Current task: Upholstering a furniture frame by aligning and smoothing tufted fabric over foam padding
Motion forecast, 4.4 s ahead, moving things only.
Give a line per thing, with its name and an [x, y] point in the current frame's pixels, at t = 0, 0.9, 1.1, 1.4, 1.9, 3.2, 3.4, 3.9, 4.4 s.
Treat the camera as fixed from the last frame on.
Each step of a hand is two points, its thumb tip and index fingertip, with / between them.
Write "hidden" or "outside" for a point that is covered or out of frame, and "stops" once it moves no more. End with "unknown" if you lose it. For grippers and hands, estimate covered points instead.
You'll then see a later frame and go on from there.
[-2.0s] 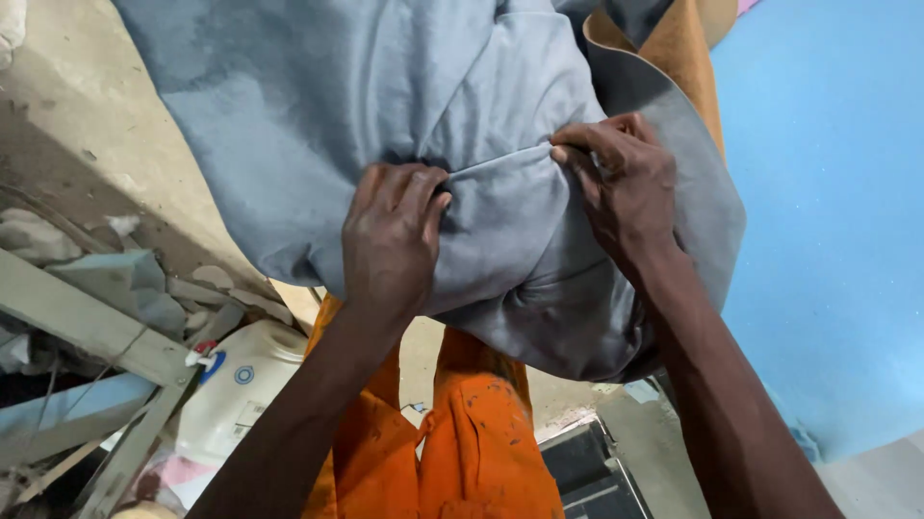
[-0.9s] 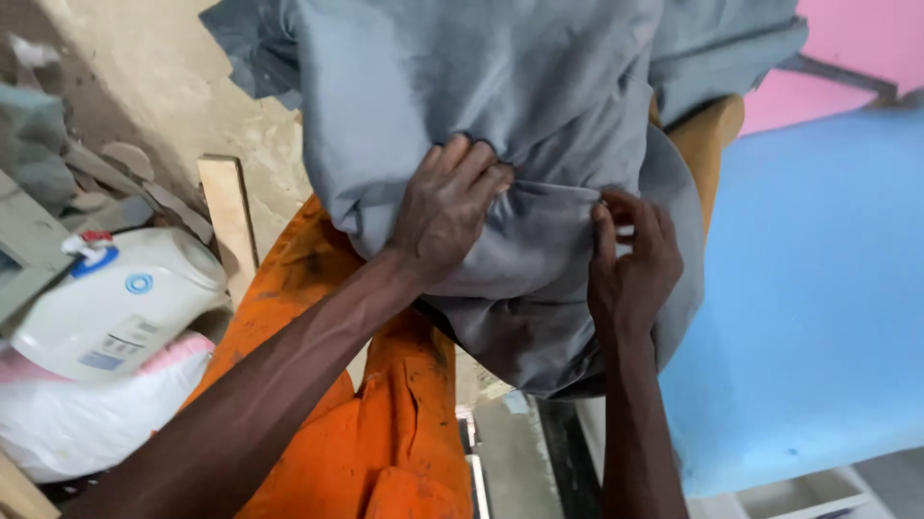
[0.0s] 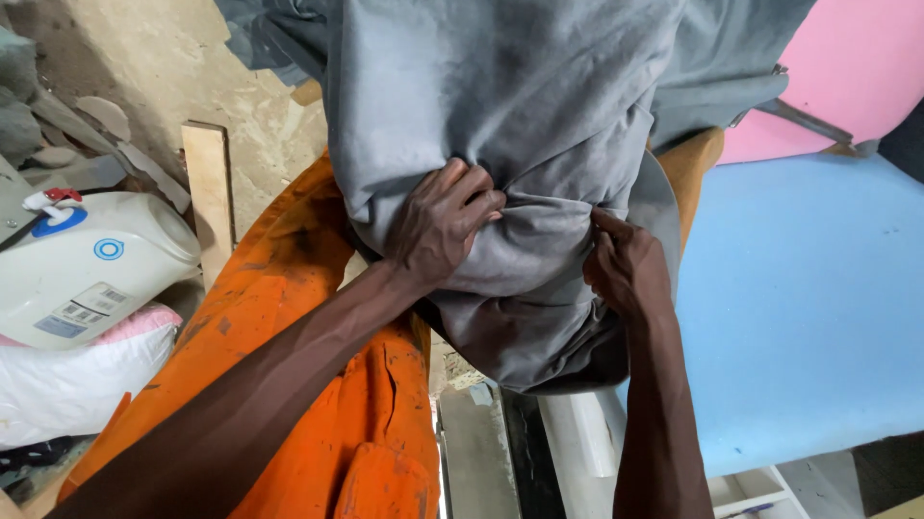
grey upholstery fabric: [505, 151] [511, 157] [505, 157] [512, 163] [502, 172] [497, 136] [496, 125] [551, 113] [532, 132]
left hand: [509, 210]/[499, 208] [529, 209]/[516, 184] [525, 199]/[518, 194] [535, 200]/[521, 193] [527, 185]/[520, 193] [522, 207]/[520, 203] [589, 232]/[583, 228] [592, 220]/[598, 217] [594, 215]/[588, 211]
right hand: [594, 253]/[574, 220] [597, 236]/[587, 218] [587, 208]/[587, 201] [541, 197]/[545, 197] [586, 207]/[587, 205] [559, 265]/[598, 238] [522, 279]/[560, 259] [499, 302]/[513, 283] [483, 296]/[498, 284]

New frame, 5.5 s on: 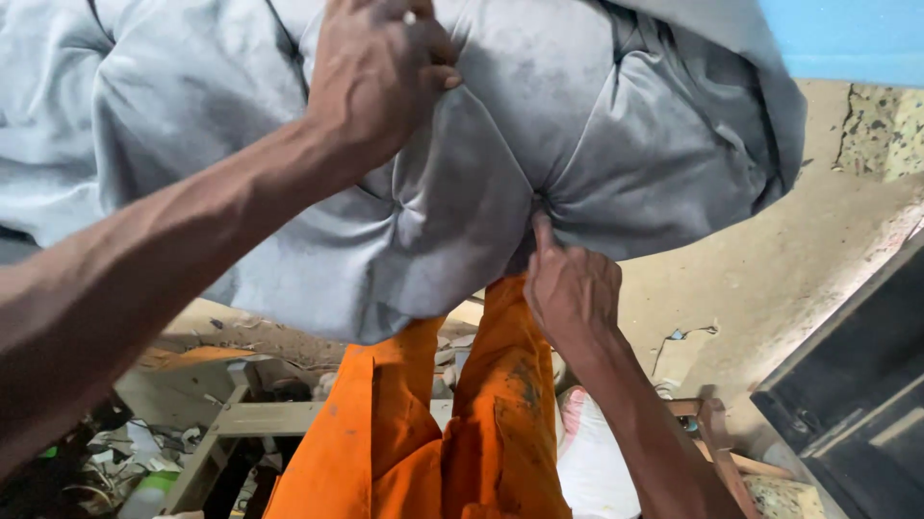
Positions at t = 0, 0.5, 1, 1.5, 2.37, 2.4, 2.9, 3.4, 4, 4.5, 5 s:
grey upholstery fabric: [339, 137] [304, 127] [304, 112] [306, 132] [270, 136] [271, 141] [217, 149] [173, 151] [199, 173] [180, 160] [198, 153]
left hand: [470, 87]/[445, 74] [518, 167]/[453, 90] [528, 186]/[462, 42] [516, 186]/[454, 32] [501, 119]/[478, 35] [500, 118]/[478, 36] [483, 208]/[435, 135] [310, 265]/[324, 296] [281, 249]/[298, 308] [235, 271]/[232, 312] [260, 190]/[272, 192]
right hand: [535, 255]/[539, 216] [536, 248]/[536, 205] [541, 230]/[538, 222] [607, 268]/[665, 224] [644, 272]/[650, 259] [635, 278]/[638, 265] [482, 310]/[484, 291] [235, 127]/[204, 62] [277, 227]/[189, 90] [290, 85]/[263, 75] [274, 121]/[254, 104]

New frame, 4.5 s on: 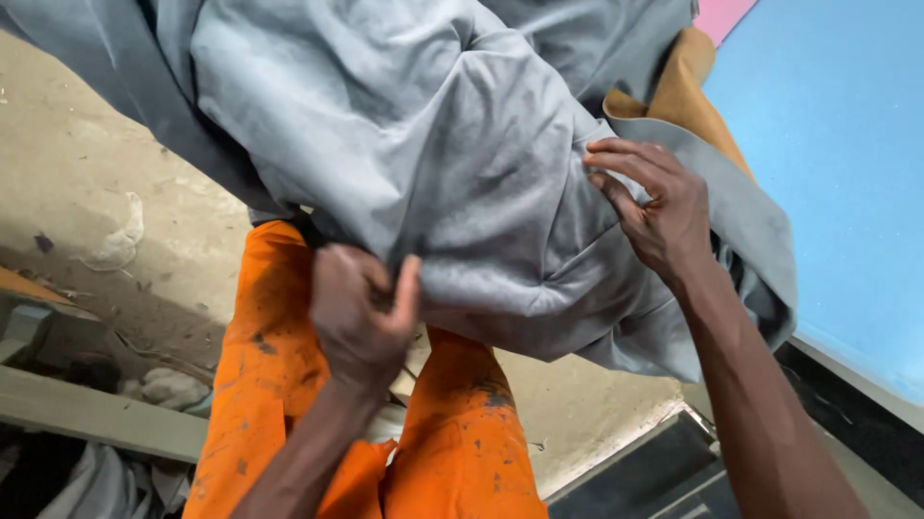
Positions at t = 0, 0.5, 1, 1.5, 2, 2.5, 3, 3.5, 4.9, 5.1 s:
grey upholstery fabric: [455, 151] [461, 153] [460, 161] [463, 146] [458, 149] [462, 152] [437, 134] [459, 129] [468, 166] [450, 166]
left hand: [420, 260]/[391, 294] [501, 214]/[489, 215] [506, 228]/[491, 236] [456, 235]/[438, 247] [407, 245]/[386, 265] [467, 231]/[443, 224] [461, 182]/[445, 175] [470, 183]/[444, 175] [349, 263]/[336, 259] [230, 215]/[241, 210]
right hand: [588, 169]/[584, 155] [546, 177]/[545, 158] [551, 163]/[554, 170] [579, 180]/[573, 172] [564, 160]/[566, 162] [538, 276]/[548, 256] [540, 258]/[545, 261] [527, 302]/[526, 269] [527, 311]/[529, 272] [466, 302]/[462, 258]

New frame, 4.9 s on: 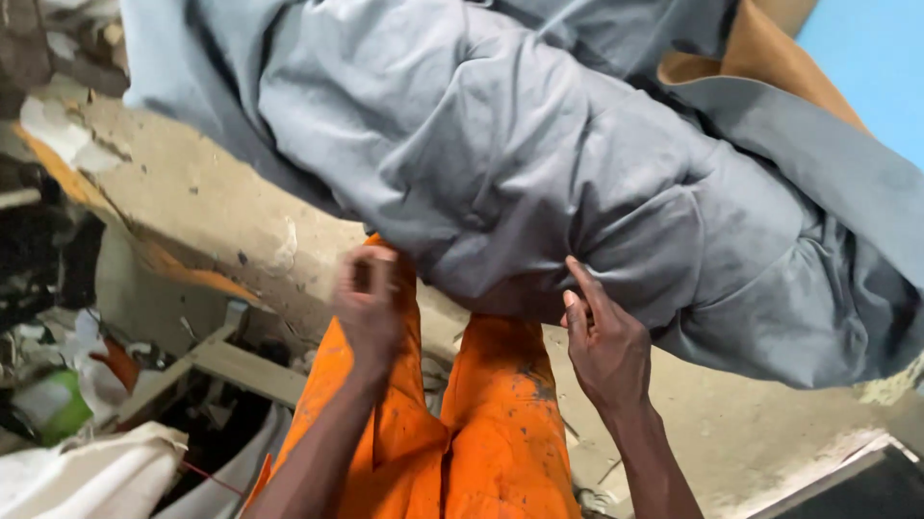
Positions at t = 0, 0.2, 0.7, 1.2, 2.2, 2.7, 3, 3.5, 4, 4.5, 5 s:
grey upholstery fabric: [491, 159] [496, 161] [466, 158] [407, 120] [523, 164] [529, 131] [524, 139] [488, 171] [472, 189] [464, 192] [457, 191]
left hand: [406, 256]/[396, 253] [336, 225]/[349, 221] [287, 269]/[287, 262] [178, 100]/[146, 55] [372, 74]/[376, 31] [368, 66]/[371, 20] unknown
right hand: [562, 295]/[562, 255] [490, 284]/[480, 243] [449, 272]/[460, 222] [442, 266]/[491, 225] [425, 234]/[470, 187] [426, 217]/[481, 197] [445, 203]/[493, 191] [431, 196]/[490, 174] [436, 225]/[480, 196] [561, 291]/[568, 278] [562, 279]/[566, 273]

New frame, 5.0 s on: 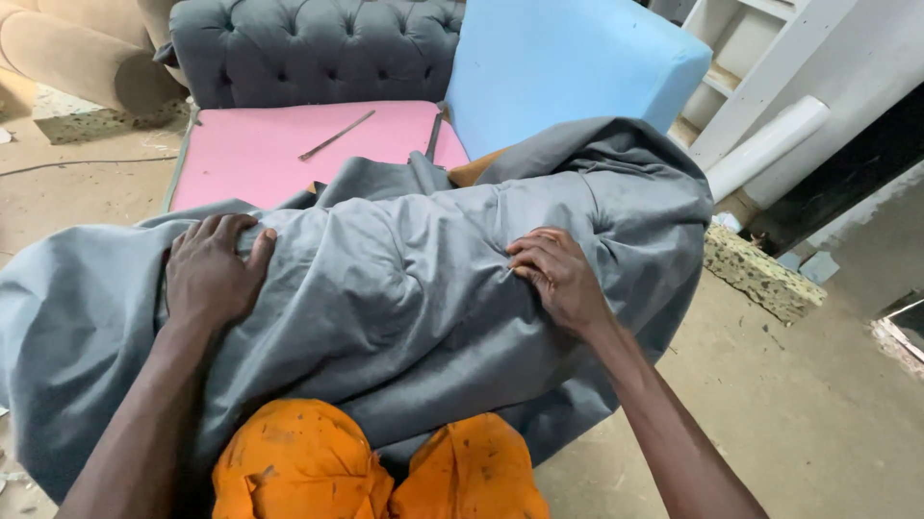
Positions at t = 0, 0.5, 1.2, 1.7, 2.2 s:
grey upholstery fabric: [383, 296] [392, 282] [361, 294] [376, 280] [395, 268]
left hand: [271, 233]/[255, 223] [263, 239]/[248, 225] [482, 265]/[467, 267] [450, 244]/[444, 233] [448, 239]/[445, 229]

